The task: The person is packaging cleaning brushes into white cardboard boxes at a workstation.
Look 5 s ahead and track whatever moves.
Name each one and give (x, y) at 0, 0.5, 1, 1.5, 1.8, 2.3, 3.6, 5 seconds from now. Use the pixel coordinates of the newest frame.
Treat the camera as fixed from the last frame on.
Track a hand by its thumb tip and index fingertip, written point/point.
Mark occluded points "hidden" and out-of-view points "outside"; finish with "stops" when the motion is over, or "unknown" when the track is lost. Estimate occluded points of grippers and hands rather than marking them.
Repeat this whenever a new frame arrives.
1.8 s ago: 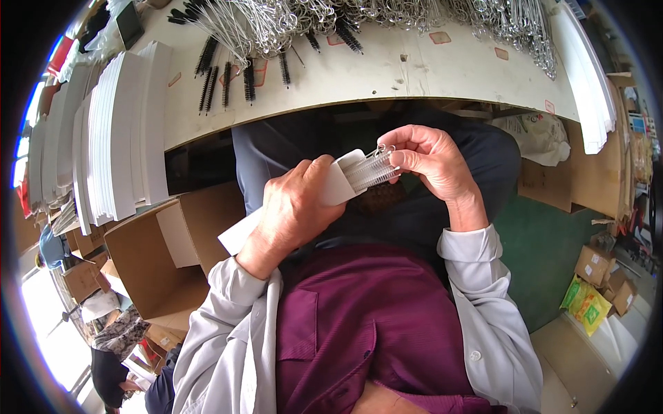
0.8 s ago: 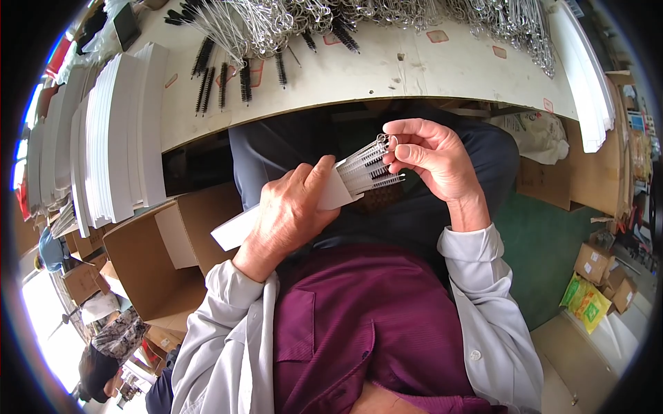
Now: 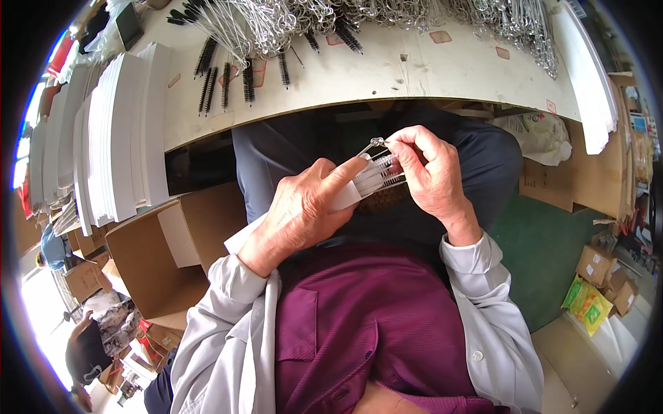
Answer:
bunch of black and white brushes: (377, 171) (377, 173) (366, 176) (362, 178) (357, 175) (354, 175) hidden hidden
left hand: (347, 206)/(362, 160) (341, 206)/(366, 160) (343, 205)/(364, 156) (344, 200)/(352, 164) (344, 196)/(344, 156) (343, 195)/(340, 156) (343, 192)/(336, 156) (347, 191)/(340, 156)
right hand: (393, 144)/(393, 144) (395, 136)/(393, 141) (374, 158)/(375, 156) (363, 162)/(366, 151) (361, 165)/(362, 152) (355, 168)/(357, 156) (351, 173)/(354, 149) (351, 174)/(352, 161)

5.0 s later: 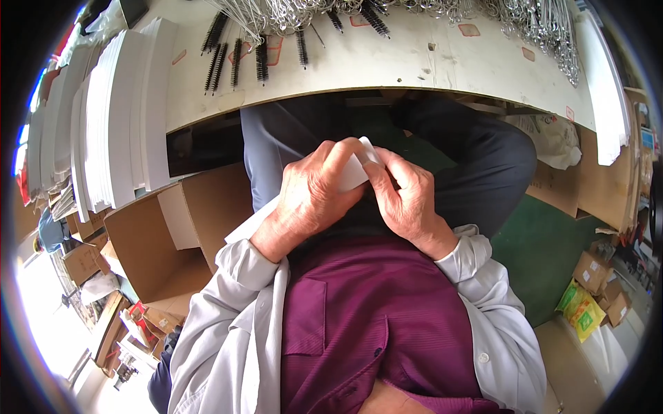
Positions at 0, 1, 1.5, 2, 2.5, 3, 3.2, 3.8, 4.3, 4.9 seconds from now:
long white cardboard box: (302, 197) (302, 199) (304, 196) (304, 198) (303, 196) (159, 182) hidden (51, 175) (59, 167) (58, 166)
left hand: (362, 181)/(357, 143) (356, 182)/(345, 149) (357, 180)/(345, 142) (356, 180)/(343, 145) (360, 179)/(343, 144) (193, 170)/(182, 155) (97, 159)/(88, 152) (78, 147)/(74, 149) (88, 151)/(72, 146) (86, 152)/(72, 142)
right hand: (369, 164)/(370, 150) (369, 152)/(371, 159) (366, 161)/(366, 143) (347, 170)/(353, 131) (360, 159)/(360, 130) (377, 96)/(375, 80) (388, 73)/(386, 65) (391, 74)/(390, 70) (391, 77)/(389, 70) (388, 78)/(387, 72)

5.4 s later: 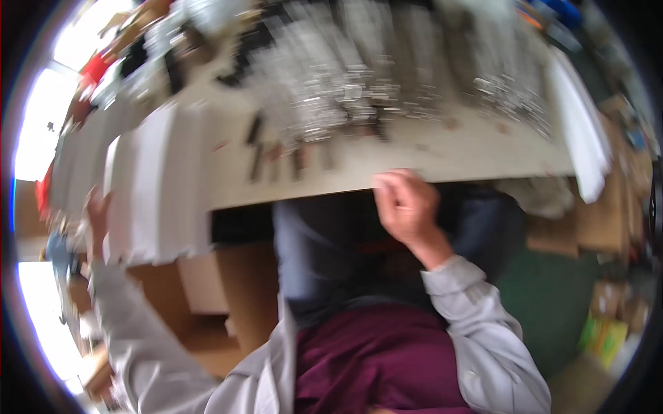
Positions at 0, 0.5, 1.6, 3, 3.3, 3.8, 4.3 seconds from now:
long white cardboard box: hidden (597, 140) (588, 133) (378, 210) (367, 217) (365, 221) (373, 216)
left hand: (107, 194)/(96, 186) (236, 195)/(235, 176) (297, 169)/(299, 154) (394, 210)/(410, 172) (394, 206)/(406, 180) (392, 219)/(407, 186) (400, 215)/(410, 182)
right hand: (382, 182)/(383, 179) (510, 170)/(516, 164) (590, 185)/(605, 174) (434, 216)/(450, 188) (426, 212)/(438, 191) (435, 208)/(427, 209) (435, 224)/(444, 183)

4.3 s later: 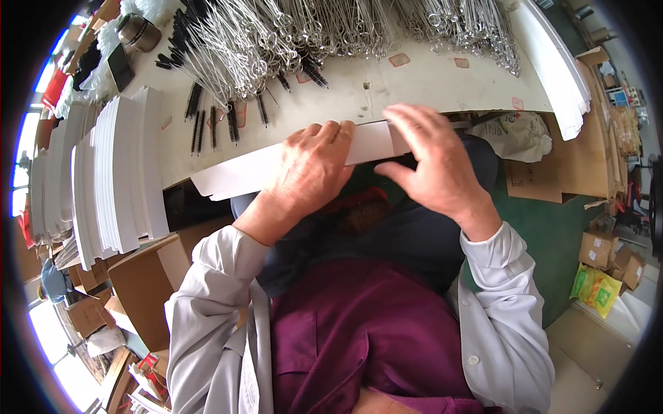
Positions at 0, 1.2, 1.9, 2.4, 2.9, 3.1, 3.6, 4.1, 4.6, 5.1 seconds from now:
long white cardboard box: (298, 160) (336, 118) (341, 117) (342, 118) (341, 135) (321, 165) (293, 195) (292, 214) (290, 226) (287, 229)
left hand: (346, 162)/(350, 123) (334, 144)/(325, 100) (344, 144)/(329, 103) (270, 163)/(276, 126) (261, 181)/(261, 142) (287, 203)/(279, 157) (327, 201)/(306, 169) (332, 208)/(315, 163) (333, 218)/(329, 174) (333, 215)/(325, 177)
right hand: (386, 165)/(389, 118) (391, 128)/(383, 92) (369, 140)/(360, 93) (409, 119)/(405, 79) (422, 126)/(409, 97) (393, 145)/(377, 123) (368, 167)/(372, 138) (346, 193)/(339, 182) (338, 203)/(336, 194) (336, 200)/(337, 178)

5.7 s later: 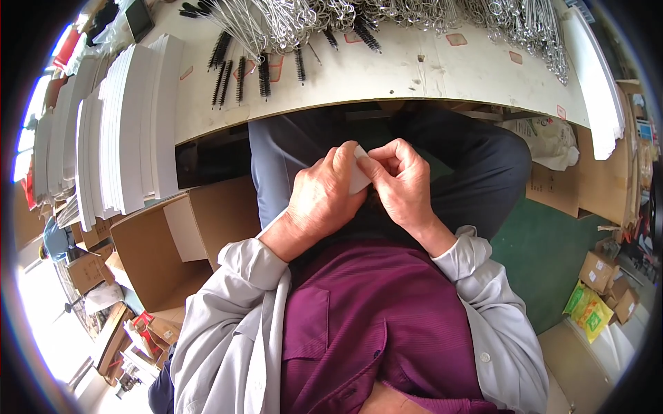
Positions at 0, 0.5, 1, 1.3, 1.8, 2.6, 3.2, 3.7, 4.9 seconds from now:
long white cardboard box: (313, 197) (313, 197) (313, 197) (316, 196) (316, 199) (227, 162) (193, 95) stops
left hand: (361, 183)/(352, 144) (362, 182)/(357, 147) (362, 187)/(354, 149) (361, 181)/(347, 143) (359, 184)/(347, 146) (251, 134)/(216, 124) (256, 69)/(245, 69) (238, 60)/(233, 66) (260, 34)/(260, 17)
right hand: (362, 157)/(368, 159) (373, 151)/(376, 159) (370, 152)/(376, 165) (362, 164)/(362, 145) (351, 181)/(357, 143) (403, 97)/(405, 84) (409, 73)/(409, 66) (364, 64)/(354, 74) (304, 36)/(282, 56)

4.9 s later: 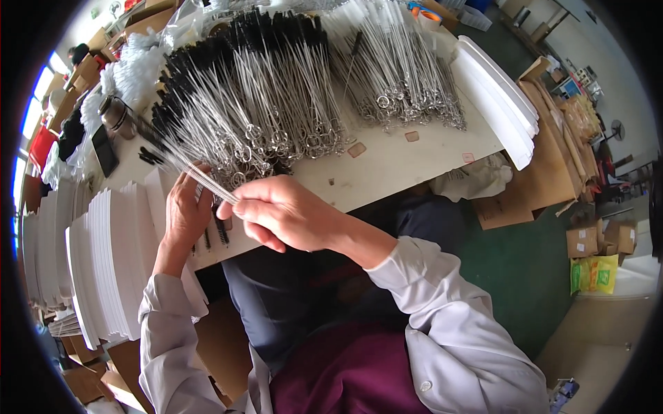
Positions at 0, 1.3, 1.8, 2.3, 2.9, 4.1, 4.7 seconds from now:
bunch of black-bristled wire brushes: (202, 178) (458, 117) (464, 90) (435, 70) (443, 67) (337, 203) (327, 206)
bunch of white-bristled wire brushes: hidden (429, 85) (431, 61) (438, 39) (409, 20) (338, 225) (337, 243)
left hand: (209, 185)/(205, 169) (420, 107)/(411, 107) (423, 75)/(415, 74) (424, 8)/(422, 14) outside (275, 170)/(290, 161) (291, 191)/(295, 186)
right hand: (241, 203)/(230, 219) (445, 133)/(433, 135) (456, 93)/(442, 97) (430, 68)/(420, 71) (440, 68)/(427, 72) (362, 233)/(347, 243) (352, 237)/(340, 250)

